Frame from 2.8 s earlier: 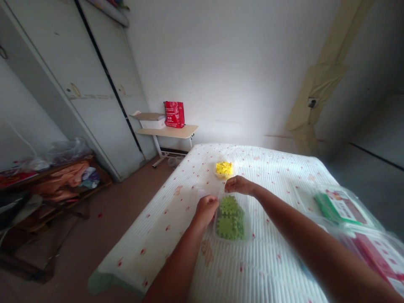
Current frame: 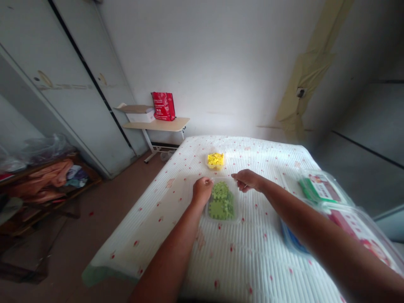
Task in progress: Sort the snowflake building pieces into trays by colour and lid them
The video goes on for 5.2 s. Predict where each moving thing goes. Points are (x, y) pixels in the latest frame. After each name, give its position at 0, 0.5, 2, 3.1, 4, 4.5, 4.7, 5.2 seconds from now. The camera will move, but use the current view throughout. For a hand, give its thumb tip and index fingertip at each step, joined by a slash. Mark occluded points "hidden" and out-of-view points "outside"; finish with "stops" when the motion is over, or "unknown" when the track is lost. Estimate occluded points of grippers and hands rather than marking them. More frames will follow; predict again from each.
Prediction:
clear tray of light green snowflake pieces: (222, 202) (222, 202) (222, 202) (222, 202) (222, 202) (220, 203) (221, 202) (226, 192)
plain clear plastic lid: (222, 199) (223, 200) (223, 200) (222, 200) (221, 200) (222, 200) (223, 200) (228, 190)
left hand: (212, 182)/(212, 182) (208, 186)/(207, 183) (209, 212)/(206, 222) (208, 210)/(206, 220) (209, 212)/(206, 222) (208, 210)/(206, 220) (210, 209)/(206, 221) (208, 207)/(205, 213)
right hand: (229, 175)/(237, 181) (238, 211)/(241, 208) (236, 211)/(239, 221) (238, 210)/(240, 216) (233, 183)/(236, 182) (233, 184)/(237, 182) (233, 183)/(237, 182) (242, 178)/(245, 178)

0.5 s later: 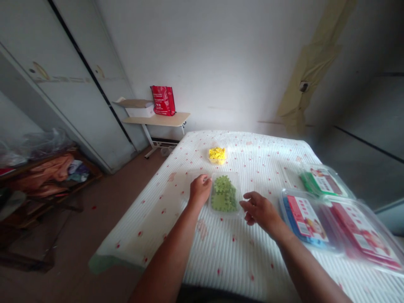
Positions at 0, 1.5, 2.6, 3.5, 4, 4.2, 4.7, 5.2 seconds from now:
clear tray of light green snowflake pieces: (224, 195) (224, 195) (224, 195) (224, 195) (223, 195) (223, 195) (229, 185) (245, 175)
plain clear plastic lid: (225, 193) (225, 192) (225, 192) (224, 193) (224, 193) (225, 193) (230, 184) (246, 173)
left hand: (210, 179)/(209, 177) (212, 204)/(208, 214) (210, 202)/(209, 212) (211, 204)/(208, 214) (211, 203)/(208, 212) (212, 201)/(209, 213) (211, 200)/(207, 206) (209, 197)/(204, 184)
right hand: (240, 203)/(242, 201) (238, 204)/(241, 213) (240, 202)/(242, 209) (234, 177)/(238, 175) (235, 178)/(238, 176) (235, 177)/(239, 176) (243, 172)/(246, 171) (255, 162)/(257, 162)

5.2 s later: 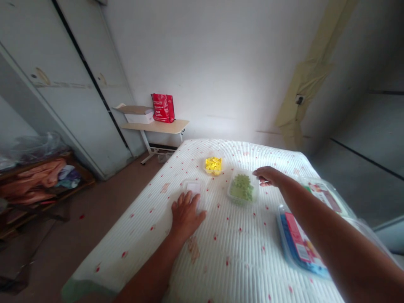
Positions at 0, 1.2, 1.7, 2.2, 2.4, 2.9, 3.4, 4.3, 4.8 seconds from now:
clear tray of yellow snowflake pieces: (213, 166) (213, 166) (212, 166) (203, 192) (198, 206) stops
clear lid with red and white label: (193, 192) (185, 193) (179, 187) (167, 179) (168, 185) (193, 188) (197, 200) stops
left hand: (203, 212)/(199, 197) (182, 196)/(185, 187) (159, 191)/(169, 185) (136, 189)/(155, 178) (135, 194)/(154, 180) (176, 199)/(179, 189) (178, 209)/(181, 205) (194, 179)/(191, 183) (194, 180)/(191, 182)
right hand: (253, 174)/(255, 174) (255, 170)/(257, 171) (221, 171)/(219, 172) unknown

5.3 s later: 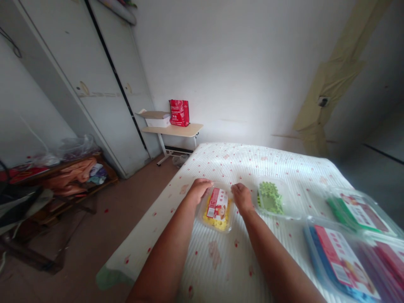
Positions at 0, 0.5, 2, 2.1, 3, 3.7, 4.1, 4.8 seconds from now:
plain clear plastic lid: (273, 195) (273, 195) (273, 195) (273, 195) (273, 195) (275, 190) (273, 180) (230, 202)
clear lid with red and white label: (218, 205) (218, 205) (217, 207) (217, 207) (220, 202) (314, 179) (307, 181) (272, 195)
left hand: (215, 184)/(213, 185) (214, 184)/(214, 185) (211, 179)/(210, 187) (208, 179)/(207, 188) (194, 203)/(196, 214) (286, 217)/(284, 199) (262, 192)/(265, 181) (222, 220)/(227, 207)
right hand: (234, 187)/(232, 191) (235, 186)/(232, 192) (235, 191)/(235, 196) (235, 193)/(236, 199) (241, 218)/(242, 228) (336, 198)/(340, 183) (327, 198)/(329, 183) (294, 216)/(281, 197)

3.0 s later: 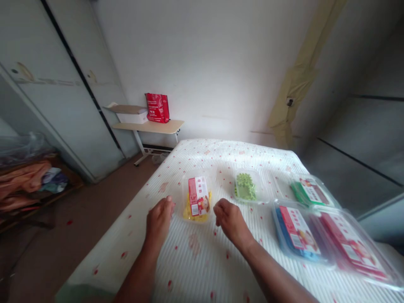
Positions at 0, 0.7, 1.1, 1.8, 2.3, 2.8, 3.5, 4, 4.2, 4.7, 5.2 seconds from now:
plain clear plastic lid: (247, 185) (247, 180) (243, 171) (201, 197) stops
clear lid with red and white label: (198, 196) (279, 168) (273, 170) (247, 185) stops
left hand: (171, 199)/(173, 210) (256, 202)/(256, 187) (236, 182)/(239, 172) (200, 212)/(205, 200) (236, 169)/(232, 173) (235, 170)/(234, 174) (234, 169)/(233, 172) (234, 169)/(233, 172) (234, 170)/(233, 172) (234, 170)/(232, 172) (240, 173)/(233, 172)
right hand: (217, 208)/(218, 217) (293, 182)/(297, 170) (287, 182)/(289, 171) (263, 201)/(254, 186) unknown

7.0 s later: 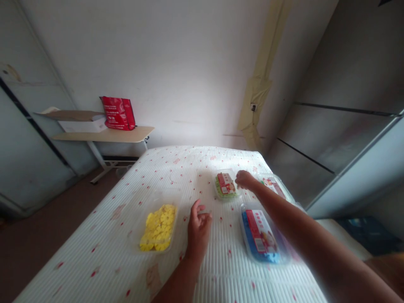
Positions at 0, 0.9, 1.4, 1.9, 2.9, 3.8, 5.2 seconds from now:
clear tray of light green snowflake pieces: (226, 187) (239, 186) stops
clear tray of yellow snowflake pieces: (158, 228) (158, 228) (158, 228) (158, 228) (159, 231) (160, 228) (235, 152)
plain clear plastic lid: (157, 222) (157, 222) (157, 222) (156, 225) (158, 227) (160, 223) (236, 149)
clear lid with red and white label: (227, 183) (239, 182) stops
left hand: (210, 213)/(200, 202) (216, 224)/(217, 209) (114, 208)/(118, 202) (139, 222)/(144, 208) (137, 227)/(146, 207) (150, 225)/(152, 214) (194, 191)/(191, 191)
right hand: (238, 185)/(235, 182) (248, 180)/(248, 177) (194, 176)/(196, 176) (174, 199)/(173, 194) (173, 199)/(174, 201) (202, 200)/(199, 195) (242, 151)/(244, 152)

